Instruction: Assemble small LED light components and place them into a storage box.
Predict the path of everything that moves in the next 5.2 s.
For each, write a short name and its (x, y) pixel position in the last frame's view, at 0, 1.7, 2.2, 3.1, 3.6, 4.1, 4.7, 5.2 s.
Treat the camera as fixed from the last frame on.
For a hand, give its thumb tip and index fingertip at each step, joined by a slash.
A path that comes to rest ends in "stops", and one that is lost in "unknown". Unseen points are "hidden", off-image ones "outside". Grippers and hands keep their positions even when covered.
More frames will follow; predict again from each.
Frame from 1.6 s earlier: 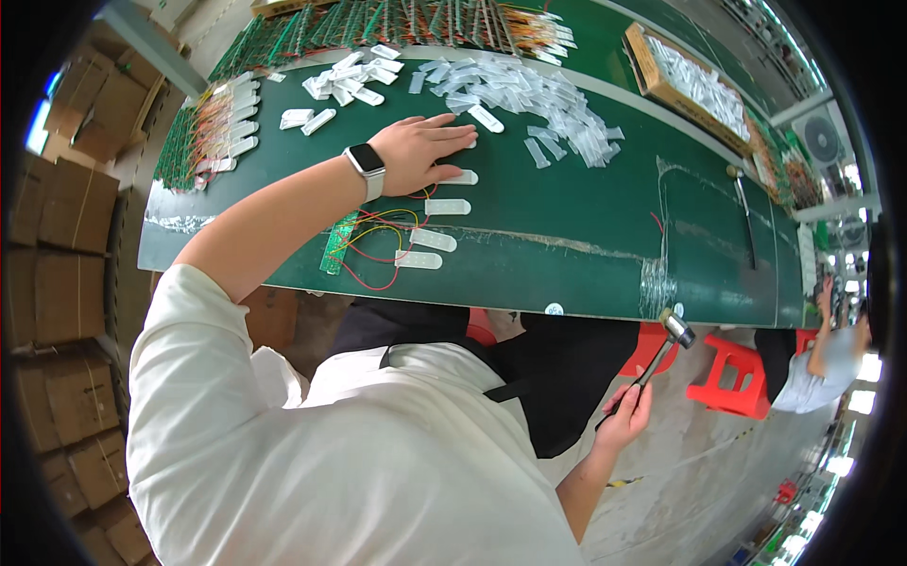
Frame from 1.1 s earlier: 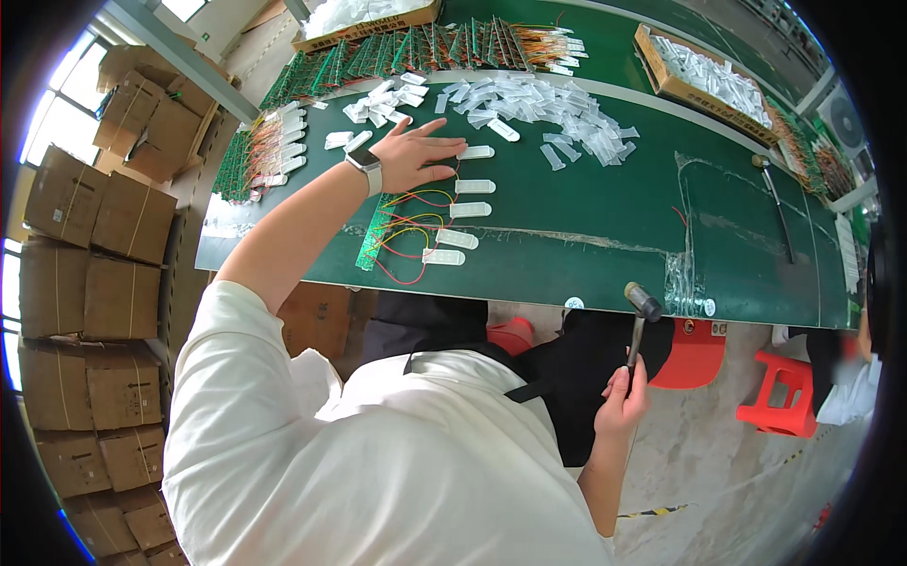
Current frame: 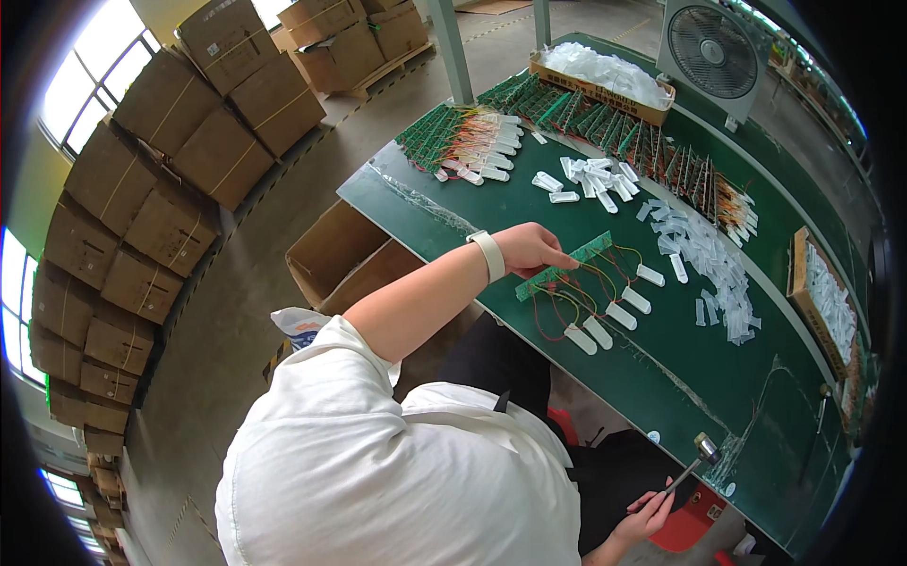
small metal mallet: (687, 470) (696, 462) (678, 480) (702, 377) (689, 349) (681, 319) (681, 319) hidden
green circuit board with wired white LEDs: (570, 273) (446, 153) (446, 153) (446, 153) (446, 153) (446, 153) hidden hidden
left hand: (572, 265)/(551, 269) (467, 207)/(480, 165) (507, 273)/(524, 241) (527, 293)/(540, 252) (539, 301)/(548, 261) (533, 321)/(548, 272) (320, 364)/(329, 358) (285, 451)/(293, 456)
right hand: (665, 493)/(672, 476) (644, 476)/(654, 467) (635, 488)/(647, 479) (708, 411)/(720, 392) (695, 374)/(702, 357) (636, 410)/(626, 387) (625, 357)/(628, 314) (569, 263)/(567, 243)

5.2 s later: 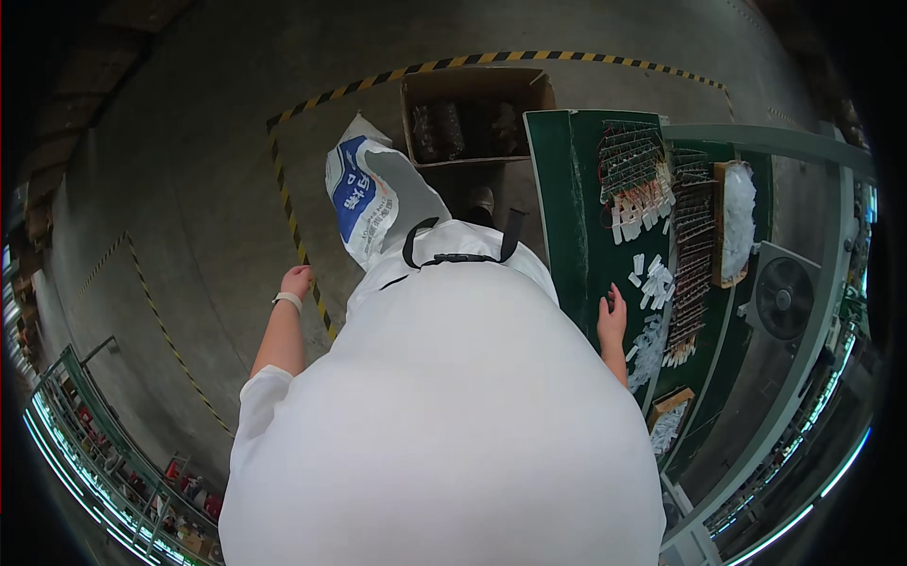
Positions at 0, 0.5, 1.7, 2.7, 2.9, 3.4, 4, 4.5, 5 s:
batch of wired LED circuit boards: (633, 178) (633, 178) (633, 178) (629, 180) (627, 180) (626, 194) (621, 216) (620, 221) (628, 222)
left hand: (312, 267)/(314, 268) (322, 270)/(322, 266) (335, 237)/(336, 237) (623, 209)/(620, 219) (625, 204)/(622, 216) (623, 204)/(618, 219) (625, 222)/(625, 230) (616, 242)/(620, 239) (637, 230)/(640, 226)
right hand: (603, 301)/(612, 286) (595, 272)/(593, 268) (603, 257)/(600, 252) (623, 139)/(625, 127) (622, 146)/(623, 134) (625, 174)/(629, 165) (630, 221)/(630, 209) (619, 242)/(628, 212) (632, 237)/(634, 210)

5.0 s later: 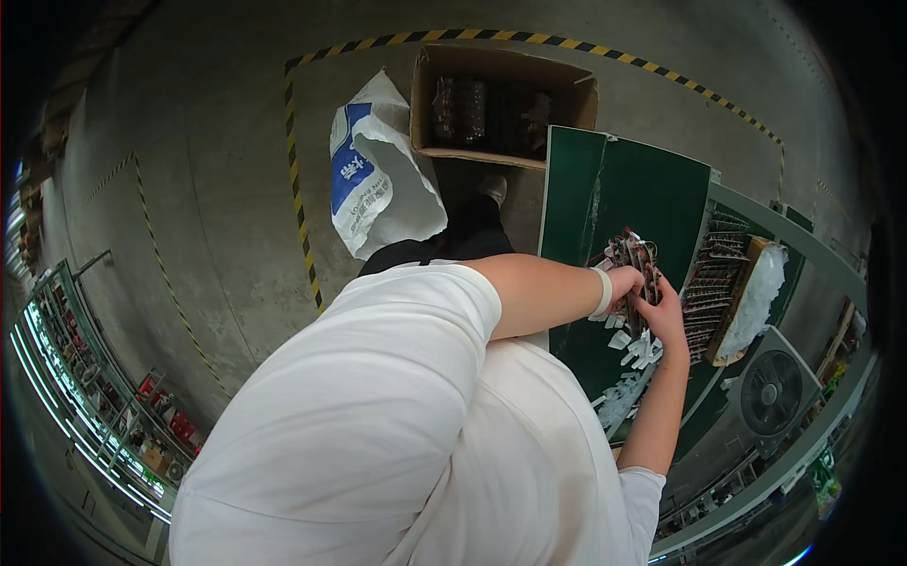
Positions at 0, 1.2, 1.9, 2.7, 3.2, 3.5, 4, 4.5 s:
batch of wired LED circuit boards: (633, 276) (647, 259) stops
stack of wired LED circuit boards: (459, 109) (459, 109) (462, 104) (450, 102) (454, 106) (440, 104) stops
left hand: (640, 290)/(645, 284) (390, 169)/(405, 172) (465, 108)/(458, 115) (441, 98)/(437, 114) (440, 94)/(435, 112) (454, 110)/(421, 110) (452, 114)/(424, 109) (456, 112)/(429, 107)
right hand: (632, 296)/(645, 264) (520, 156)/(512, 143) (491, 111)/(491, 122) (465, 107)/(467, 117) (458, 111)/(461, 114) (447, 115)/(450, 114) (445, 117)/(450, 112) (446, 123)/(449, 116)

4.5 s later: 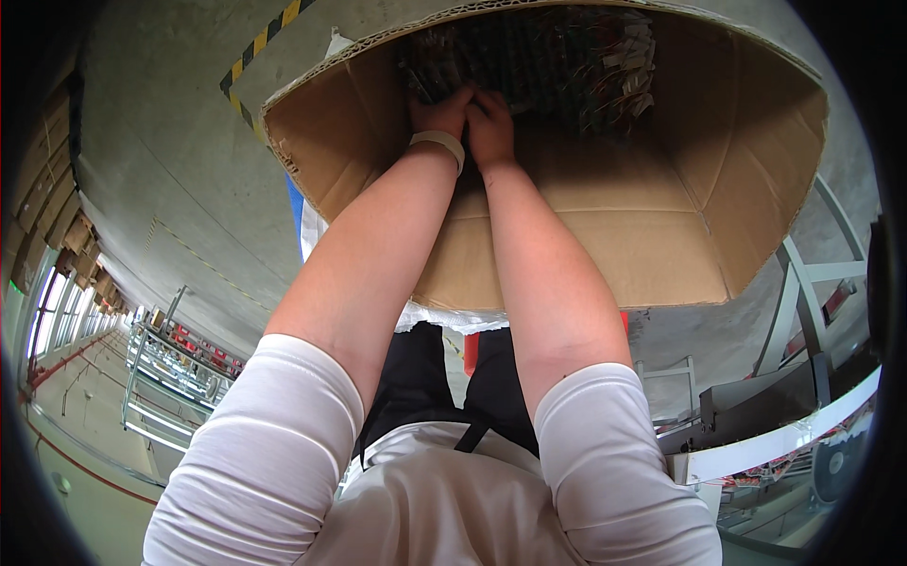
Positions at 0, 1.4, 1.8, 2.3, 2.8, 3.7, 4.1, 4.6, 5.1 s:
stack of wired LED circuit boards: (437, 68) (432, 70) (428, 72) (416, 89) (423, 111) (486, 184) (487, 157) (519, 162) (533, 175)
left hand: (473, 82)/(425, 76) (460, 82)/(424, 75) (467, 90)/(407, 91) (455, 112)/(394, 112) (460, 143)/(390, 127) (532, 227)/(535, 123) (483, 208)/(526, 122) (500, 196)/(558, 139) (530, 195)/(549, 148)
right hand: (462, 106)/(464, 83) (475, 103)/(475, 94) (467, 98)/(462, 108) (460, 122)/(454, 135) (468, 150)/(456, 141) (564, 206)/(530, 178) (575, 165)/(489, 157) (584, 166)/(509, 133) (572, 170)/(525, 150)

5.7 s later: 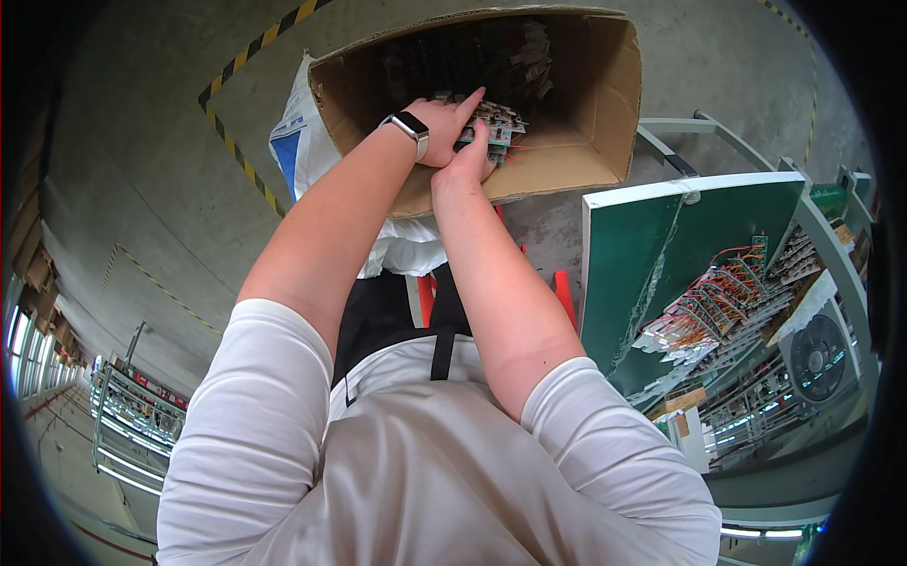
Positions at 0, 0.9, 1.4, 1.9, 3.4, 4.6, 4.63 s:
stack of wired LED circuit boards: (472, 125) (453, 117) (438, 141) (466, 131) (523, 133) (547, 168) (518, 147)
small bunch of LED circuit boards: hidden hidden (435, 103) (412, 61) (694, 344) (694, 260) (694, 260)
left hand: (454, 150)/(479, 85) (437, 114)/(436, 89) (429, 124)/(425, 96) (402, 84)/(388, 70) (609, 399)/(630, 361) (419, 92)/(412, 92) (403, 86)/(395, 83)
right hand: (481, 117)/(483, 122) (458, 112)/(461, 115) (434, 125)/(464, 117) (472, 120)/(496, 109) (489, 150)/(481, 136) (556, 164)/(567, 143) (550, 161)/(561, 137)

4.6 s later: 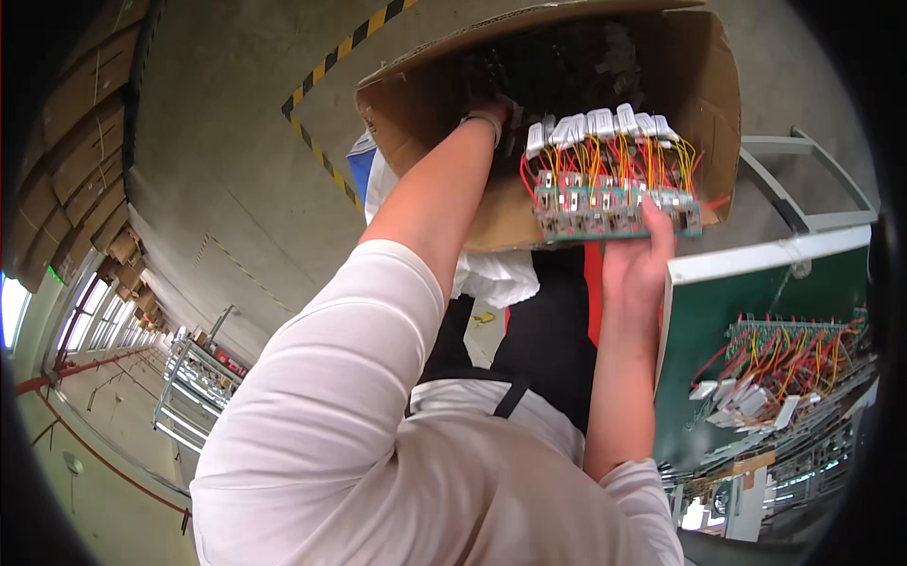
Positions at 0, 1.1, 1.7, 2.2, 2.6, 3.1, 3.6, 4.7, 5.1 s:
stack of wired LED circuit boards: (612, 184) (584, 121) (563, 127) (543, 118) (523, 118) (534, 113) (510, 128) (508, 122) (514, 114)
green circuit board with wired white LEDs: hidden (386, 250) (344, 309) (372, 308) (381, 309) (392, 312) (394, 316) (404, 314) (403, 319)
left hand: (502, 104)/(494, 101) (393, 316)/(390, 289) (364, 353)/(360, 333) (388, 349)/(383, 332) (394, 352)/(391, 335) (401, 353)/(397, 337) (403, 356)/(399, 340) (411, 354)/(408, 341) (409, 356)/(408, 344)
right hand: (645, 205)/(661, 175) (564, 121)/(611, 79) (575, 164)/(534, 113) (559, 148)/(541, 161) (537, 152)/(527, 162) (533, 158)/(523, 163) (521, 169)/(506, 178) (531, 164)/(513, 177) (526, 135)/(508, 150)

